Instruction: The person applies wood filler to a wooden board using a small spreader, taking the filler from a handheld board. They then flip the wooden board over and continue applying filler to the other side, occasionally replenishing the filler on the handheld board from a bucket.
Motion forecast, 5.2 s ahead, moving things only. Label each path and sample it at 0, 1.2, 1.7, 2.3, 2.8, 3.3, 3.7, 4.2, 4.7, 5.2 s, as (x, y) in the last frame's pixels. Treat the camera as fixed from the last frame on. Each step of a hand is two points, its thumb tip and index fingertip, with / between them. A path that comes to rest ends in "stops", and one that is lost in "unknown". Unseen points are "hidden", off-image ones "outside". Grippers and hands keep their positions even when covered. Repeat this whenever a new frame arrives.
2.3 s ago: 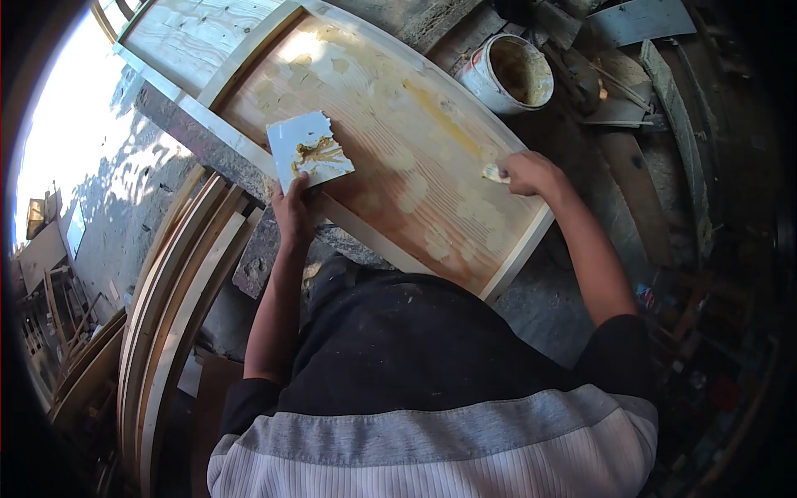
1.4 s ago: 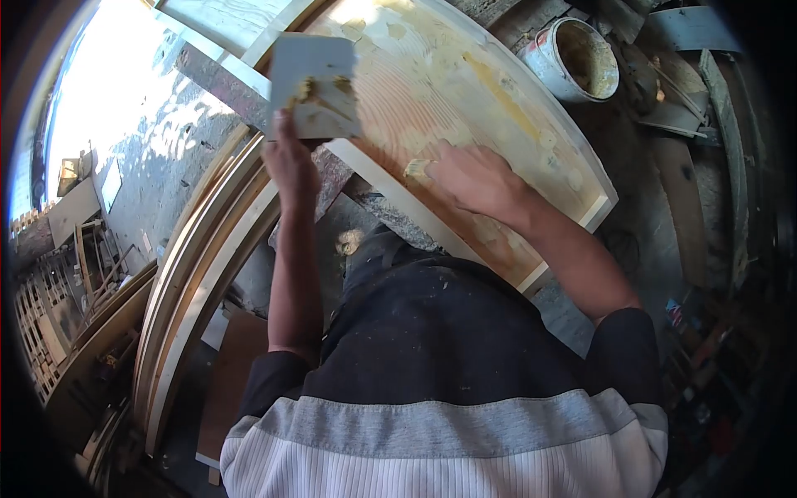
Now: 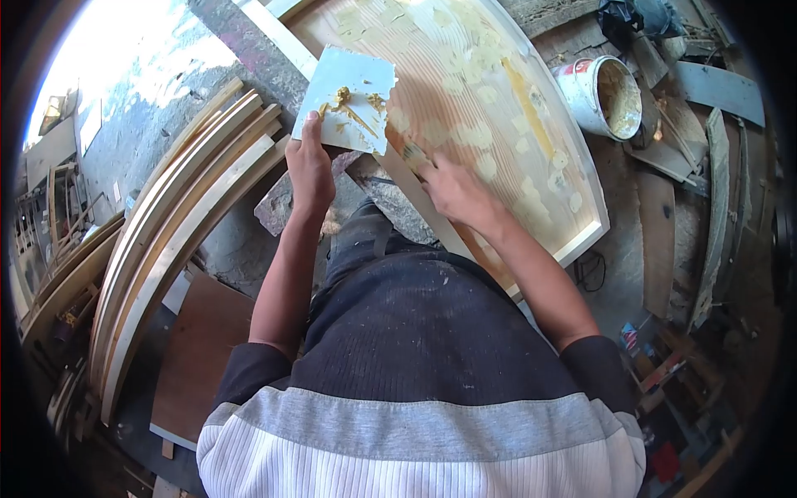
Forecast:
small white square filler palette: (346, 101) (343, 89) (344, 96) (336, 86) (321, 97) (330, 94) (337, 84) (335, 87) (333, 90) (384, 98)
putty knife with dark handle: (425, 168) (420, 145) (423, 157) (413, 145) (423, 153) (410, 144) (424, 159) (425, 162) (441, 184) (447, 121)
left hand: (313, 119)/(335, 121) (309, 105)/(330, 109) (308, 108)/(329, 109) (299, 102)/(321, 101) (287, 114)/(309, 115) (293, 110)/(313, 110) (303, 100)/(315, 98) (297, 104)/(318, 105) (295, 110)/(320, 110) (349, 119)/(363, 124)
right hand: (430, 185)/(434, 179) (426, 162)/(424, 158) (437, 174)/(432, 171) (426, 158)/(426, 162) (429, 166)/(428, 162) (421, 163)/(418, 160) (422, 158)/(421, 160) (427, 164)/(424, 162) (438, 188)/(440, 186) (461, 152)/(460, 122)

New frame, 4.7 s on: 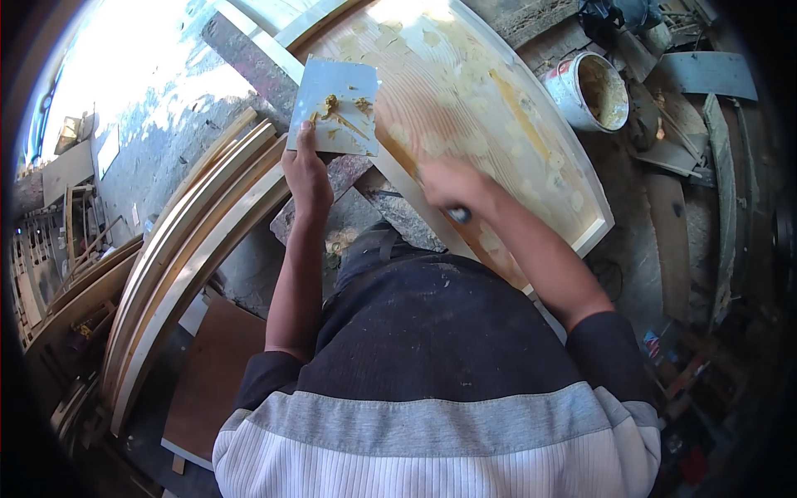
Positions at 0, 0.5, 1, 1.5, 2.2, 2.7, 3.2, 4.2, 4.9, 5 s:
small white square filler palette: (335, 107) (379, 110) (383, 101) (312, 90) (327, 104) (339, 93) (338, 95) (351, 85) (348, 99) (354, 102)
putty knife with dark handle: (441, 189) (434, 124) (415, 121) (439, 194) (445, 198) (437, 168) (449, 197) (414, 149) (458, 211) (470, 227)
left hand: (302, 125)/(325, 126) (348, 129)/(363, 135) (358, 120)/(360, 127) (279, 109)/(303, 110) (296, 119)/(316, 121) (306, 105)/(327, 110) (306, 108)/(325, 111) (318, 98)/(337, 102) (315, 108)/(332, 109) (320, 110)/(337, 114)
right hand: (437, 193)/(440, 192) (448, 149)/(446, 124) (432, 139)/(428, 125) (451, 214)/(448, 204) (452, 214)/(452, 211) (447, 190)/(447, 186) (451, 195)/(448, 194) (424, 157)/(421, 159) (467, 229)/(468, 220) (478, 248)/(478, 239)

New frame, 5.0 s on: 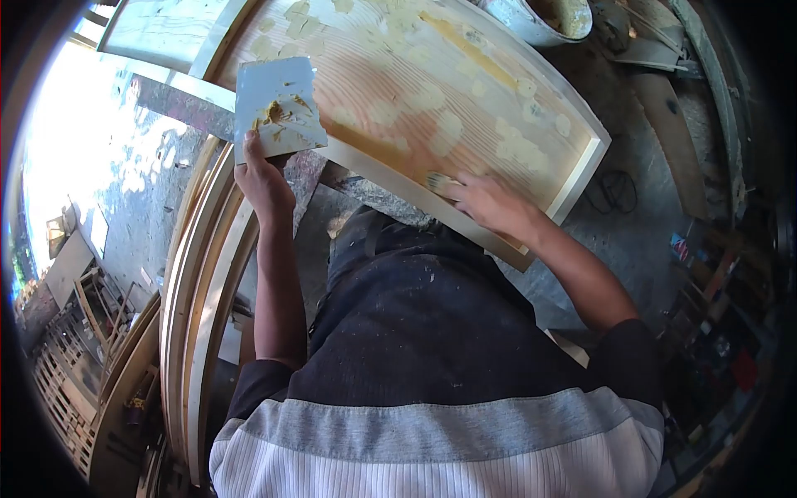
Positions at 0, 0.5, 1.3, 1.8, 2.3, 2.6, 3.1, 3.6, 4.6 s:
small white square filler palette: (278, 108) (299, 91) (307, 88) (279, 132) (318, 226) (318, 229) (327, 231) (341, 231) (384, 246)
putty knife with dark handle: (450, 189) (453, 184) (437, 182) (441, 165) (432, 161) (455, 151) (435, 179) (469, 199) (503, 223)
left hand: (245, 134)/(267, 126) (266, 116)/(286, 110) (271, 108)/(297, 106) (254, 167)/(271, 159) (305, 268)/(306, 249) (308, 270)/(304, 250) (315, 269)/(313, 248) (327, 272)/(330, 249) (378, 279)/(380, 257)
right hand: (464, 209)/(462, 199) (452, 190)/(454, 186) (450, 193)/(444, 190) (453, 163)/(445, 157) (435, 152)/(433, 150) (462, 149)/(462, 145) (446, 183)/(444, 182) (462, 194)/(461, 194) (514, 221)/(498, 212)

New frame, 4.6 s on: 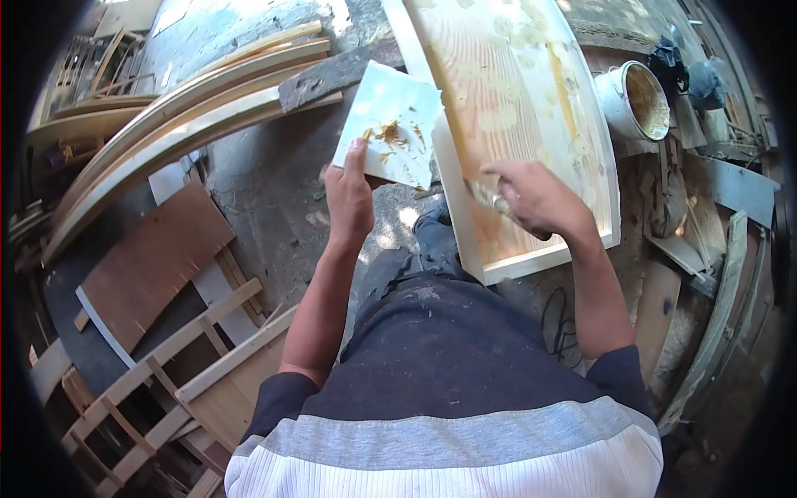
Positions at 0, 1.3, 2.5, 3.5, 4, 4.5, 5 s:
small white square filler palette: (390, 126) (427, 219) (414, 199) (348, 229) (397, 257) (388, 247) (389, 246)
putty knife with dark handle: (498, 203) (489, 205) (528, 185) (493, 174) (487, 177) (485, 172) (482, 172)
left hand: (360, 142)/(374, 139) (418, 259)/(415, 236) (390, 229)/(403, 211) (331, 267)/(337, 243) (387, 295)/(386, 270) (376, 285)/(379, 261) (381, 278)/(382, 257)
right hand: (511, 205)/(500, 193) (485, 229)/(496, 197) (546, 191)/(538, 186) (524, 177)/(501, 177) (510, 181)/(488, 176) (507, 169)/(498, 172) (508, 171)/(494, 172)

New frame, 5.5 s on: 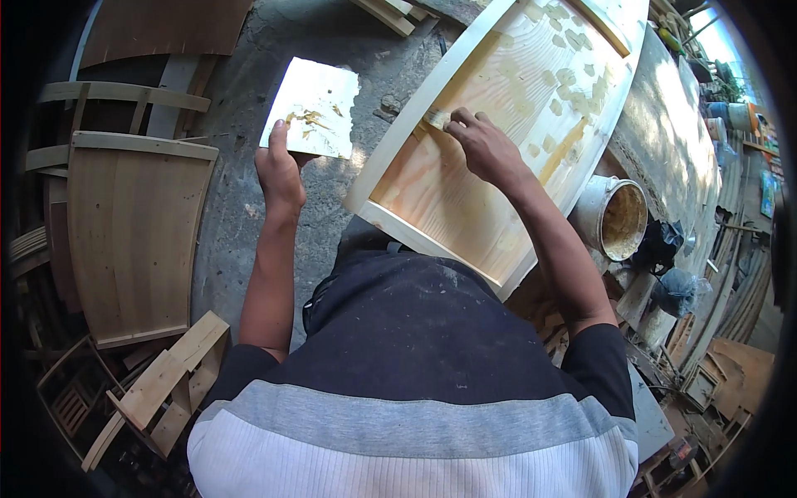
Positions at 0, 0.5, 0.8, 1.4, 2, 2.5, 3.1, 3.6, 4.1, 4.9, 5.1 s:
small white square filler palette: (313, 108) (319, 92) (319, 85) (335, 69) (343, 68) (343, 75) (335, 80) stops
putty knife with dark handle: (447, 123) (463, 114) (428, 142) (399, 182) (408, 153) (418, 143) (414, 215) (405, 215) (389, 209) (430, 163) (432, 155)
left hand: (278, 121)/(299, 116) (283, 105)/(304, 101) (282, 93)/(305, 92) (300, 66)/(320, 71) (310, 66)/(328, 68) (310, 73)/(327, 75) (298, 79)/(319, 81) (304, 81)/(322, 83) (310, 76)/(328, 80) (302, 80)/(322, 81) (308, 89)/(323, 88)
right hand: (468, 142)/(454, 133) (465, 132)/(466, 126) (427, 150)/(432, 160) (405, 185)/(410, 182) (396, 175)/(396, 180) (417, 155)/(415, 168) (429, 226)/(418, 217) (413, 229)/(410, 222) (395, 225)/(390, 215) (420, 181)/(424, 185) (433, 165)/(437, 167)

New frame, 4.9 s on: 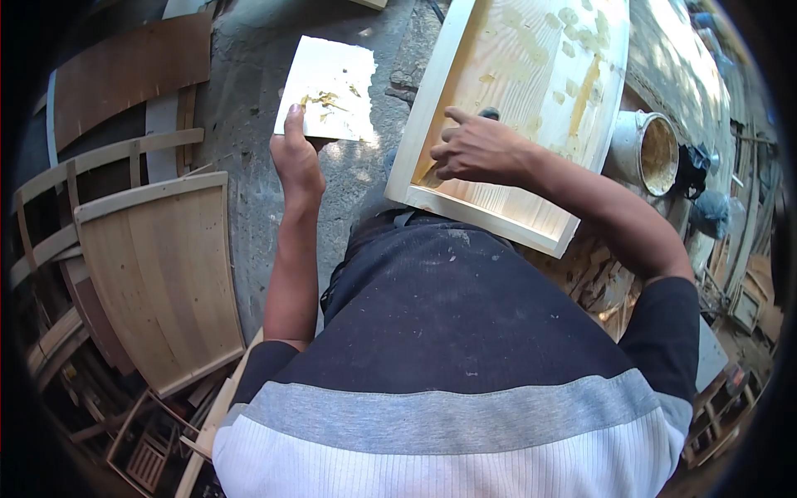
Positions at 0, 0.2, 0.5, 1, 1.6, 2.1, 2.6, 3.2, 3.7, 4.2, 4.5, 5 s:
small white square filler palette: (327, 90) (333, 90) (313, 140) (316, 127) (336, 139) (331, 150) (342, 150) (348, 141) (361, 133) (364, 131) (362, 129) (350, 128)
putty knife with dark handle: (456, 149) (455, 139) (458, 134) (478, 134) (486, 143) (485, 164) (473, 170) (486, 174) (487, 172) (513, 172) (494, 151) (510, 157)
left hand: (292, 105)/(314, 95) (302, 112)/(317, 102) (287, 165)/(301, 151) (286, 154)/(301, 141) (308, 161)/(320, 152) (307, 178)/(318, 166) (318, 175)/(332, 164) (323, 169)/(334, 157) (334, 157)/(344, 146) (338, 154)/(348, 145) (335, 150)/(345, 141) (324, 153)/(334, 143)
right hand: (451, 171)/(455, 174) (459, 150)/(463, 150) (464, 142)/(455, 146) (482, 146)/(486, 149) (490, 147)/(483, 156) (504, 175)/(489, 165) (491, 180)/(470, 170) (501, 175)/(497, 174) (496, 178)/(496, 179) (531, 163)/(519, 168) (496, 148)/(496, 141) (506, 145)/(509, 143)

